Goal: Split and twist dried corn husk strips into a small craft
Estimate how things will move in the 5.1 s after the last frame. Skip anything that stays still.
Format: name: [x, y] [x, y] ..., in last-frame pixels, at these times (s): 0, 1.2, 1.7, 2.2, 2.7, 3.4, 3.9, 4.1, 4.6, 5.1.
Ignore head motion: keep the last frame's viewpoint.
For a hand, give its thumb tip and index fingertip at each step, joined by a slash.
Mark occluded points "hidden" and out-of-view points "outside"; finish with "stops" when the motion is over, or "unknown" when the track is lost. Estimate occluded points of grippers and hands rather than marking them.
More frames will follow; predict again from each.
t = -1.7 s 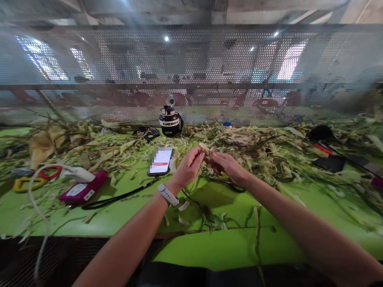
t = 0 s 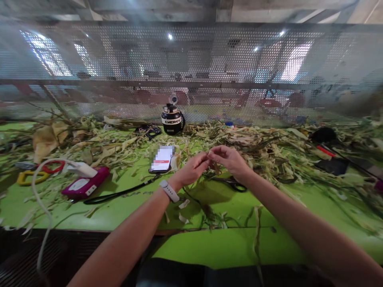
small pale corn husk strip: [208, 155] [213, 151] [207, 151] [204, 154] [204, 150] [206, 153] [208, 158] [210, 160] [210, 156] [217, 169]
left hand: [212, 162]/[214, 164] [209, 155]/[206, 164] [205, 152]/[204, 160] [204, 150]/[199, 159] [207, 155]/[200, 145] [210, 159]/[205, 151] [209, 164]/[205, 155] [210, 164]/[205, 153] [212, 160]/[213, 160] [216, 171]/[211, 174]
right hand: [210, 156]/[210, 154] [217, 146]/[218, 155] [203, 159]/[207, 167] [205, 161]/[211, 169] [203, 162]/[208, 168] [209, 156]/[214, 166] [210, 156]/[216, 168] [210, 155]/[216, 165] [212, 154]/[216, 163] [212, 156]/[219, 168]

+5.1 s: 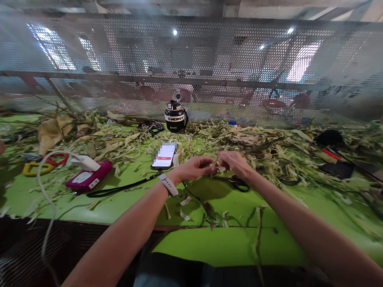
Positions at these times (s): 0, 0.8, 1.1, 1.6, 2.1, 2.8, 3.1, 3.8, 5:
small pale corn husk strip: [220, 167] [218, 178] [218, 177] [219, 162] [215, 159] [217, 160] [217, 161] [211, 153] [215, 151]
left hand: [218, 169]/[213, 172] [219, 181]/[220, 189] [220, 181]/[217, 187] [218, 164]/[216, 169] [215, 159]/[212, 166] [219, 162]/[217, 164] [220, 163]/[221, 164] [215, 153]/[202, 139] [213, 152]/[210, 163]
right hand: [215, 154]/[222, 167] [209, 167]/[219, 175] [209, 164]/[218, 173] [217, 151]/[224, 167] [214, 151]/[222, 165] [216, 150]/[225, 162] [219, 148]/[227, 158] [213, 165]/[209, 162] [218, 149]/[223, 158]

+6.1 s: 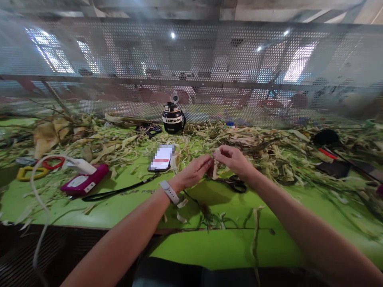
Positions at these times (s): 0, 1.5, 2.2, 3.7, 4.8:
small pale corn husk strip: [215, 163] [210, 149] [213, 150] [221, 159] [200, 147]
left hand: [214, 163]/[212, 171] [212, 154]/[215, 155] [207, 154]/[210, 153] [223, 175]/[220, 154] [198, 154]/[192, 143]
right hand: [214, 153]/[220, 159] [205, 160]/[210, 172] [215, 158]/[211, 159] [217, 144]/[222, 161] [228, 150]/[227, 150]

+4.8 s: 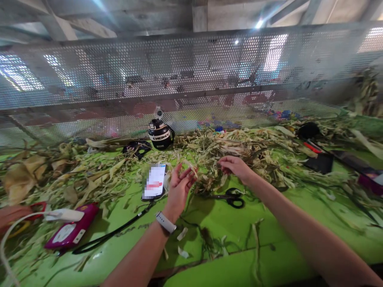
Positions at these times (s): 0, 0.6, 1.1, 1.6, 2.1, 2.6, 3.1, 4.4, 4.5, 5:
small pale corn husk strip: [191, 167] [186, 170] [183, 168] [186, 167] [191, 179] hidden hidden hidden hidden hidden
long pale corn husk strip: hidden hidden hidden hidden hidden hidden [199, 141] [218, 175] [219, 176] [225, 184]
yellowish corn husk scrap: hidden hidden hidden [228, 145] [223, 182] [223, 182] [223, 182] hidden hidden hidden
left hand: [191, 176]/[183, 164] [185, 172]/[177, 163] [184, 173]/[178, 163] [187, 174]/[181, 165] [193, 181]/[191, 169] [189, 177]/[187, 167] [184, 168]/[191, 164] [217, 197]/[214, 194] [219, 200]/[214, 199] [225, 222]/[218, 218]
right hand: [219, 164]/[219, 164] [224, 162]/[221, 163] [228, 184]/[222, 183] [230, 151]/[230, 153] [223, 149]/[224, 156] [202, 143]/[200, 146] [197, 133]/[201, 137] [219, 151]/[220, 154] [221, 150]/[223, 153] [230, 145]/[232, 147]

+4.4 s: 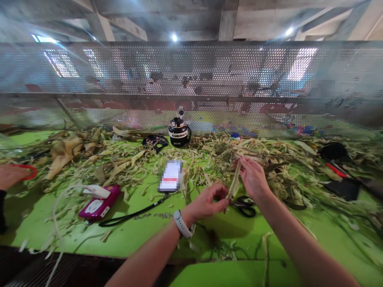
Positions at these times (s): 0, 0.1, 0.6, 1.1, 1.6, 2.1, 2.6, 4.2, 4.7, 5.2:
long pale corn husk strip: [235, 182] [236, 183] [241, 192] [221, 173] [221, 176] [220, 169] [212, 165] [198, 146] [223, 133] [216, 145]
thin dried stalk piece: hidden hidden hidden hidden hidden hidden hidden [233, 116] [238, 113] [246, 150]
left hand: [233, 202]/[229, 199] [234, 206]/[229, 204] [240, 227]/[231, 222] [226, 190]/[218, 193] [221, 183]/[215, 190] [220, 181]/[216, 190] [211, 175]/[210, 182] [198, 154]/[196, 152] [232, 138]/[230, 139] unknown
right hand: [239, 159]/[239, 162] [242, 158]/[241, 161] [251, 154]/[251, 156] [222, 172]/[224, 176] [220, 171]/[226, 178] [219, 172]/[224, 180] [210, 160]/[216, 166] [231, 104]/[233, 106] [241, 99]/[240, 101] [255, 138]/[254, 137]

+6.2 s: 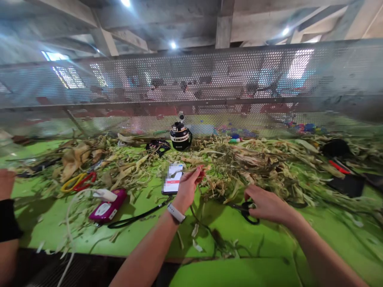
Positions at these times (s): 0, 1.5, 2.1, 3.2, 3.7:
long pale corn husk strip: [202, 172] [200, 174] [212, 179] [223, 191] [226, 194]
black scissors: [247, 210] [234, 193] [230, 198] [237, 187] [241, 187]
left hand: [202, 169]/[202, 167] [202, 169]/[199, 169] [211, 176]/[209, 176] [228, 191]/[230, 194] [229, 191]/[225, 198]
right hand: [254, 209]/[248, 203] [234, 203]/[228, 188] [224, 203]/[223, 194] [229, 192]/[233, 180] [231, 189]/[234, 181]

